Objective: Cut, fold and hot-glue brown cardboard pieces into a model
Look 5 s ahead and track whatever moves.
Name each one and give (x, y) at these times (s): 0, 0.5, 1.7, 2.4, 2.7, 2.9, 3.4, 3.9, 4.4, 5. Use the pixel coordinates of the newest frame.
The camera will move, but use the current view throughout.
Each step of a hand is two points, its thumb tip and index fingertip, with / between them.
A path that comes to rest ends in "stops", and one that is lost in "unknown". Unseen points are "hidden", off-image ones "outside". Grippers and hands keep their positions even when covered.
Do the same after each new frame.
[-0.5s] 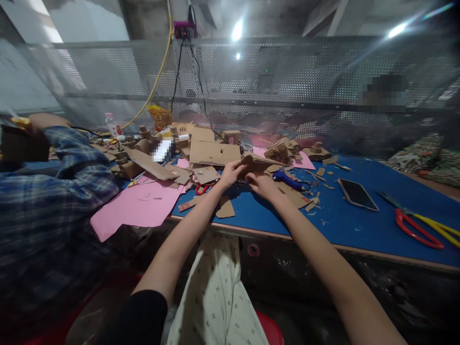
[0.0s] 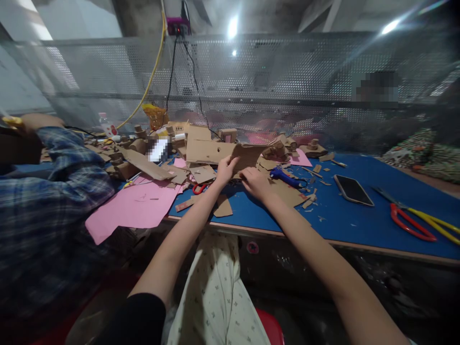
creased brown cardboard piece: (248, 156) (258, 162) (260, 162) (243, 151) (248, 152) (253, 154) (245, 151) (245, 155) (239, 150) (250, 150)
left hand: (239, 158)/(239, 162) (247, 165)/(248, 169) (249, 161)/(246, 167) (234, 148)/(239, 151) (236, 149)/(242, 151) (241, 154)/(244, 156) (235, 148)/(241, 152) (234, 149)/(237, 151) (233, 148)/(235, 150) (253, 166)/(247, 159)
right hand: (243, 179)/(240, 178) (244, 181)/(240, 179) (240, 179)/(234, 175) (246, 174)/(242, 174) (247, 173)/(242, 172) (246, 173)/(243, 172) (248, 173)/(243, 171) (247, 173)/(244, 171) (249, 170)/(248, 171) (259, 159)/(261, 155)

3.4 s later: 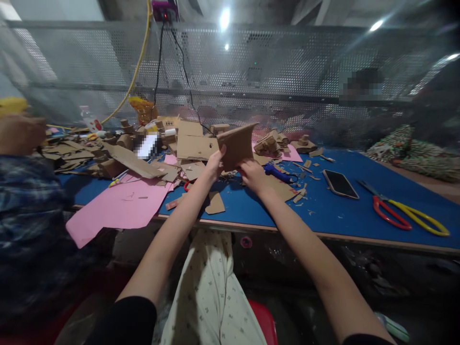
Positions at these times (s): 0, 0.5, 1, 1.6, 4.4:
creased brown cardboard piece: (236, 147) (237, 150) (230, 146) (242, 145) (216, 144)
left hand: (226, 144)/(232, 148) (226, 145)/(229, 147) (225, 143)/(227, 146) (244, 161)/(239, 155) (223, 154)/(211, 141)
right hand: (240, 169)/(235, 168) (239, 169)/(236, 167) (241, 166)/(240, 167) (250, 155)/(253, 151) (273, 173)/(283, 170)

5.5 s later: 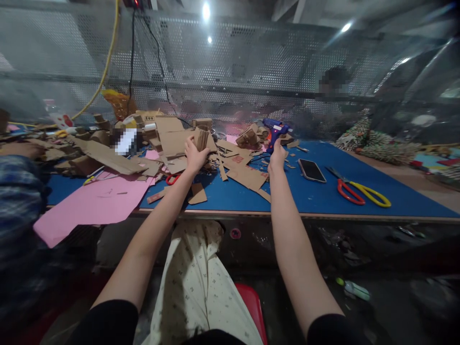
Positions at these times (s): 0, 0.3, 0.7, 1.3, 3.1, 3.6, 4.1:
creased brown cardboard piece: (201, 140) (202, 140) (201, 135) (198, 137) (214, 161) (213, 167) hidden
blue hot glue gun: (276, 130) (277, 140) (263, 159) (266, 163) stops
black smartphone: (312, 171) (312, 171) (312, 171) (312, 171) hidden (216, 141) (216, 153)
left hand: (207, 151)/(196, 137) (208, 151)/(196, 138) (198, 138)/(191, 133) (193, 138)/(186, 135) (206, 148)/(204, 137) (211, 139)/(219, 142) (211, 142)/(210, 144)
right hand: (280, 135)/(268, 143) (279, 145)/(278, 148) (268, 159)/(272, 153) (245, 164)/(244, 163) unknown

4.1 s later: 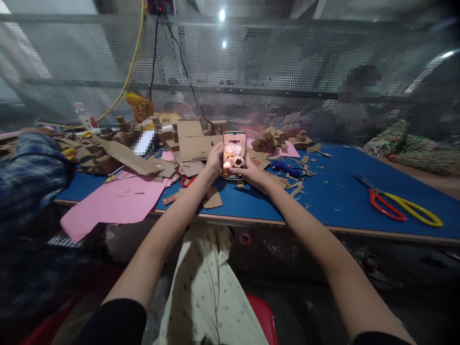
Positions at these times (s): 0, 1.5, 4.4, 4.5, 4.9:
black smartphone: (234, 155) (241, 157) (343, 177) (342, 178) (339, 183)
right hand: (231, 169)/(236, 145) (247, 148)/(243, 150) (329, 177)/(361, 176) unknown

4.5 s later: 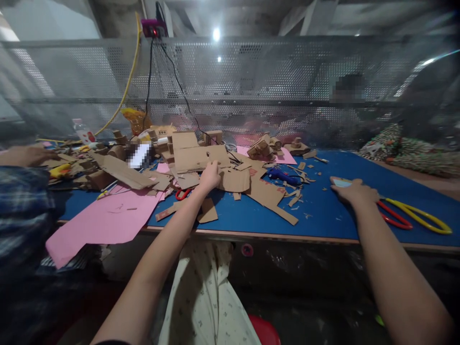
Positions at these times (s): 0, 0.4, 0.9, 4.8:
creased brown cardboard piece: (234, 179) (233, 180) (229, 183) (228, 164)
black smartphone: (342, 185) (339, 190) (350, 193) (350, 193)
left hand: (216, 175)/(221, 165) (213, 173)/(219, 158) (225, 169)/(224, 160) (209, 167)/(211, 155)

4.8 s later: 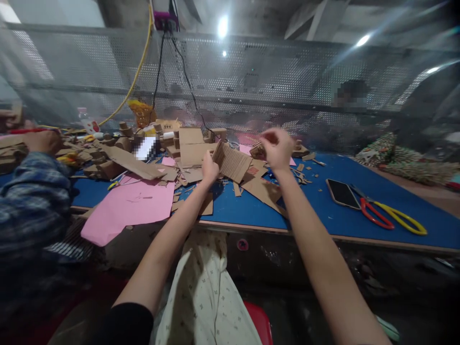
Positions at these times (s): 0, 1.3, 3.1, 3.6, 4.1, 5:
creased brown cardboard piece: (232, 162) (244, 161) (241, 155) (238, 157) (212, 149) (222, 154)
flat cardboard offcut with red print: (262, 189) (262, 189) (262, 189) (262, 189) (253, 188) (248, 198)
left hand: (214, 164)/(216, 153) (226, 157)/(222, 162) (236, 175)/(242, 165) (227, 155)/(223, 156) (219, 152)/(211, 150) (224, 156)/(216, 154)
right hand: (260, 141)/(260, 138) (262, 154)/(259, 155) (243, 163)/(239, 161) (254, 156)/(248, 157) (233, 186)/(235, 174) (232, 186)/(228, 184)

